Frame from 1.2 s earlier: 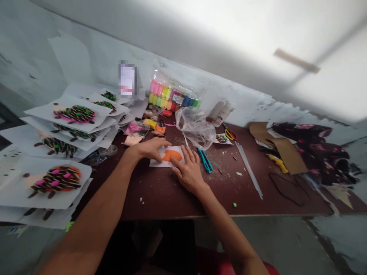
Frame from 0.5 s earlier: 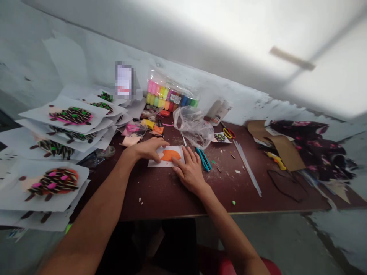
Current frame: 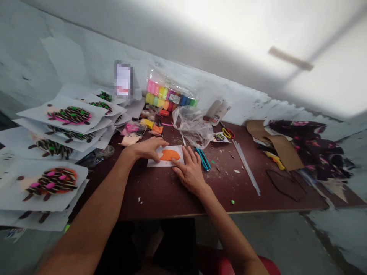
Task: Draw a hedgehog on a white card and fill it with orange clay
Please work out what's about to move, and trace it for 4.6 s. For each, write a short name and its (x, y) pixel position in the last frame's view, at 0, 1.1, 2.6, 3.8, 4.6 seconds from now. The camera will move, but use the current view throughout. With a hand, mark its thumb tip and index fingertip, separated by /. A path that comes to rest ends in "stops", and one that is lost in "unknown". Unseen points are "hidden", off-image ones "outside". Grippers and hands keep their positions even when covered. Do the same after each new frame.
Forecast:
left hand: (157, 159)/(169, 146) (157, 159)/(170, 146) (154, 147)/(166, 143) stops
right hand: (174, 168)/(171, 159) (173, 165)/(172, 156) (166, 159)/(164, 152) (161, 168)/(159, 161) (165, 169)/(162, 160)

